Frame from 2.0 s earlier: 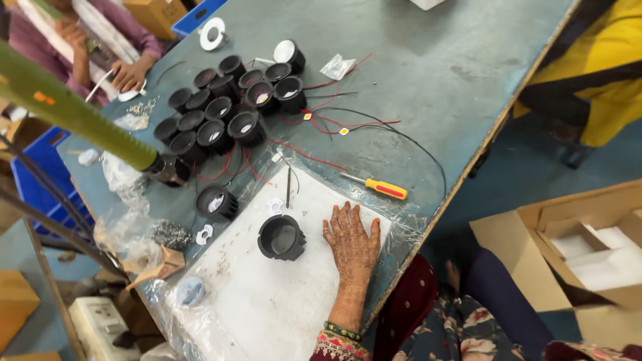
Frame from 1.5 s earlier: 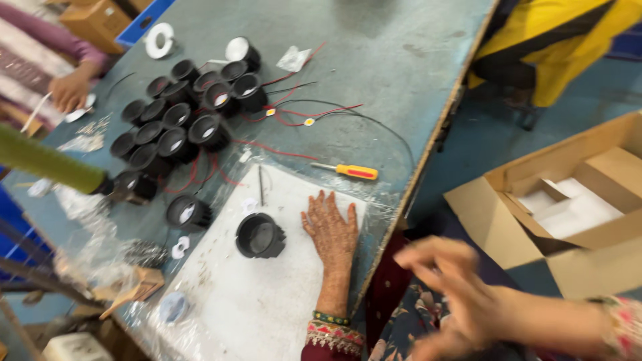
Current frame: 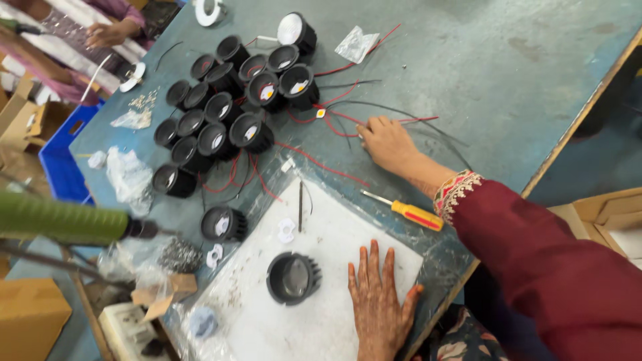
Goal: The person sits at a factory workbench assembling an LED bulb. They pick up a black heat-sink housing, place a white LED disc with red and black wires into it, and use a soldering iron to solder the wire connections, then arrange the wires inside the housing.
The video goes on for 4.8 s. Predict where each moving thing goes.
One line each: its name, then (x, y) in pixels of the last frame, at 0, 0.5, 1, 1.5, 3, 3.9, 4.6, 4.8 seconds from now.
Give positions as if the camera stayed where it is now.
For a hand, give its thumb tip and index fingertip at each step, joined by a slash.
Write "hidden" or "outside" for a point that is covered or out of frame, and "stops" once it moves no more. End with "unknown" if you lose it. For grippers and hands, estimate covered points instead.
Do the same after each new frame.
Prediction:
yellow LED chip with red and black wires: hidden (366, 147) (367, 202) (399, 323) outside outside outside outside
white LED holder disc: (286, 230) (286, 230) (286, 230) (252, 251) outside outside outside outside
left hand: (417, 289)/(386, 250) (424, 317)/(401, 272) (286, 253)/(270, 230) (258, 282)/(242, 274) outside outside outside outside
right hand: (359, 145)/(354, 127) (362, 151)/(367, 139) (367, 214)/(366, 201) (411, 343)/(398, 322) outside outside outside outside

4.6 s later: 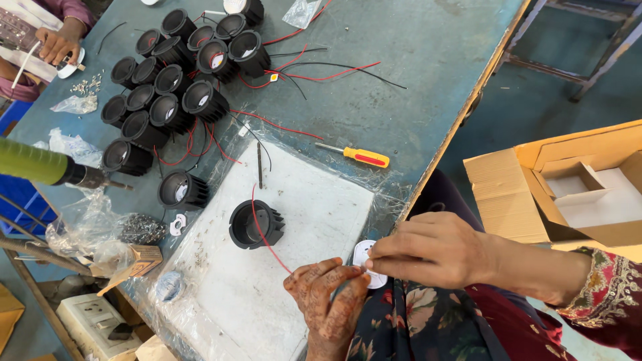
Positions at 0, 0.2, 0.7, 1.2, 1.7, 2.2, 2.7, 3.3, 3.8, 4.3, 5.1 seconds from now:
yellow LED chip with red and black wires: (370, 264) (349, 290) (266, 316) (210, 333) (218, 308) (217, 309) (217, 309) (219, 309) stops
white LED holder disc: (369, 264) (348, 290) (266, 316) (210, 334) (218, 309) (217, 309) (217, 310) (218, 309) (221, 310) stops
small white paste applicator: hidden hidden hidden (174, 269) (170, 278) (159, 288) hidden hidden (165, 275) (183, 276) (165, 275)
left hand: (369, 281)/(365, 280) (341, 302)/(336, 300) outside (216, 332)/(208, 330) (221, 313)/(215, 315) (220, 313)/(213, 316) (220, 314)/(214, 316) (222, 312)/(217, 314) (225, 313)/(219, 316) stops
right hand: (385, 268)/(372, 259) (364, 293)/(351, 290) outside (181, 280)/(165, 273) (173, 274)/(173, 271) (155, 283)/(156, 281) (160, 287)/(161, 286) (173, 284)/(175, 284) (166, 267)/(169, 267) (185, 262)/(185, 266) (169, 265)/(173, 265)

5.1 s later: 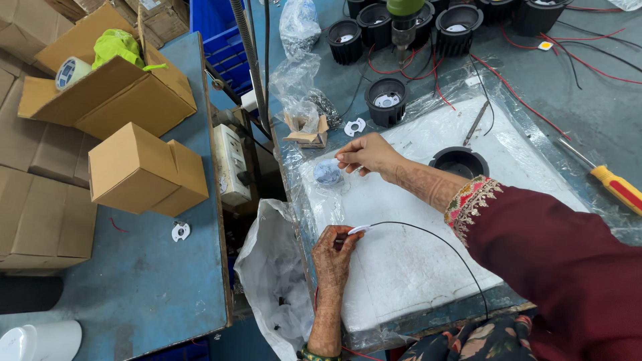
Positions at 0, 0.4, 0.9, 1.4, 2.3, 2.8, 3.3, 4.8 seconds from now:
yellow LED chip with red and black wires: (358, 229) (359, 232) (350, 223) (333, 196) (332, 200) (340, 205) stops
white LED holder disc: (358, 230) (359, 232) (351, 225) (333, 196) (332, 201) (340, 205) stops
small white paste applicator: (329, 163) (332, 163) (332, 157) (333, 155) (343, 194) (346, 199) (349, 199) hidden
left hand: (356, 235)/(353, 232) (356, 236)/(353, 232) (343, 231)/(343, 224) (330, 206)/(328, 198) (327, 212)/(325, 204) (333, 215)/(332, 209) stops
right hand: (339, 158)/(338, 160) (342, 159)/(340, 160) (346, 154)/(342, 154) (349, 154)/(344, 155) (356, 191)/(350, 189) (357, 197)/(353, 192) (364, 202)/(357, 199) (359, 193)/(354, 191)

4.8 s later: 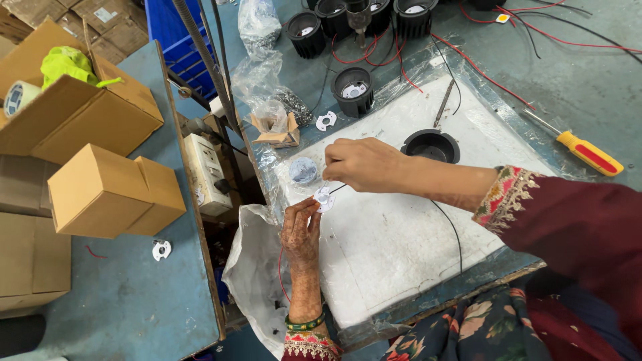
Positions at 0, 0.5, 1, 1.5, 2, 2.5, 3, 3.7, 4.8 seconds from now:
yellow LED chip with red and black wires: (323, 199) (318, 197) (320, 197) (322, 203) (428, 247) (599, 297) (620, 256) (617, 187) (559, 231)
white LED holder disc: (323, 199) (318, 197) (320, 197) (323, 204) (428, 249) (599, 299) (619, 259) (618, 188) (558, 233)
small white paste applicator: hidden (320, 180) (307, 166) (304, 174) hidden hidden hidden hidden hidden
left hand: (317, 210)/(315, 203) (313, 210)/(311, 203) (316, 208)/(311, 202) (319, 214)/(315, 208) (413, 250)/(411, 257) (546, 287)/(565, 300) (569, 262)/(587, 257) (579, 211)/(598, 204) (519, 249)/(528, 242)
right hand: (335, 181)/(330, 179) (332, 174)/(330, 173) (317, 160)/(314, 159) (321, 177)/(313, 170) (453, 250)/(445, 239) outside outside outside (605, 232)/(601, 219)

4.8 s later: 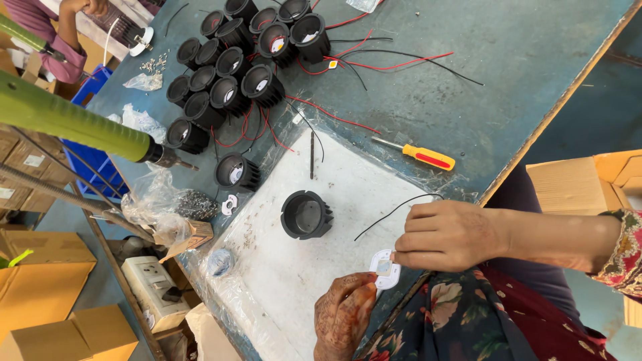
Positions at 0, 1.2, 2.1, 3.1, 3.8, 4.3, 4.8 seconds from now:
black heat-sink housing: (306, 215) (306, 215) (306, 215) (306, 215) (299, 224) (336, 265) (341, 268)
yellow LED chip with red and black wires: (384, 268) (296, 203) (298, 228) hidden (300, 224) (335, 260) (340, 263)
white LED holder disc: (384, 270) (296, 202) (298, 229) hidden (303, 225) (338, 262) (342, 264)
left hand: (376, 286)/(368, 286) (289, 209)/(284, 200) (293, 238)/(288, 230) (293, 227)/(295, 214) (299, 230)/(297, 219) (330, 268)/(326, 258) (336, 274)/(331, 265)
right hand: (407, 260)/(397, 254) (307, 205)/(314, 202) (309, 223)/(311, 219) (306, 221)/(313, 215) (298, 255)/(294, 200) (345, 286)/(310, 240) (356, 283)/(318, 250)

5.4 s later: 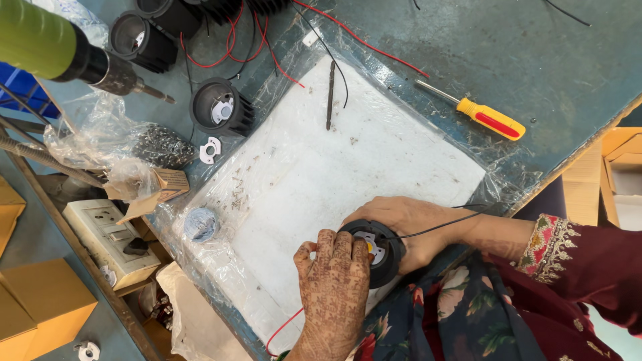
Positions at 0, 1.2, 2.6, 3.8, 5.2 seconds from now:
green electric screwdriver: (45, 42) (45, 42) (45, 42) hidden (297, 30)
left hand: (363, 264)/(358, 247) (361, 283)/(370, 262) (362, 286)/(371, 262) (368, 284)/(376, 259) (366, 284)/(376, 256)
right hand: (393, 274)/(345, 227) (395, 273)/(347, 231) (399, 281)/(363, 226) unknown

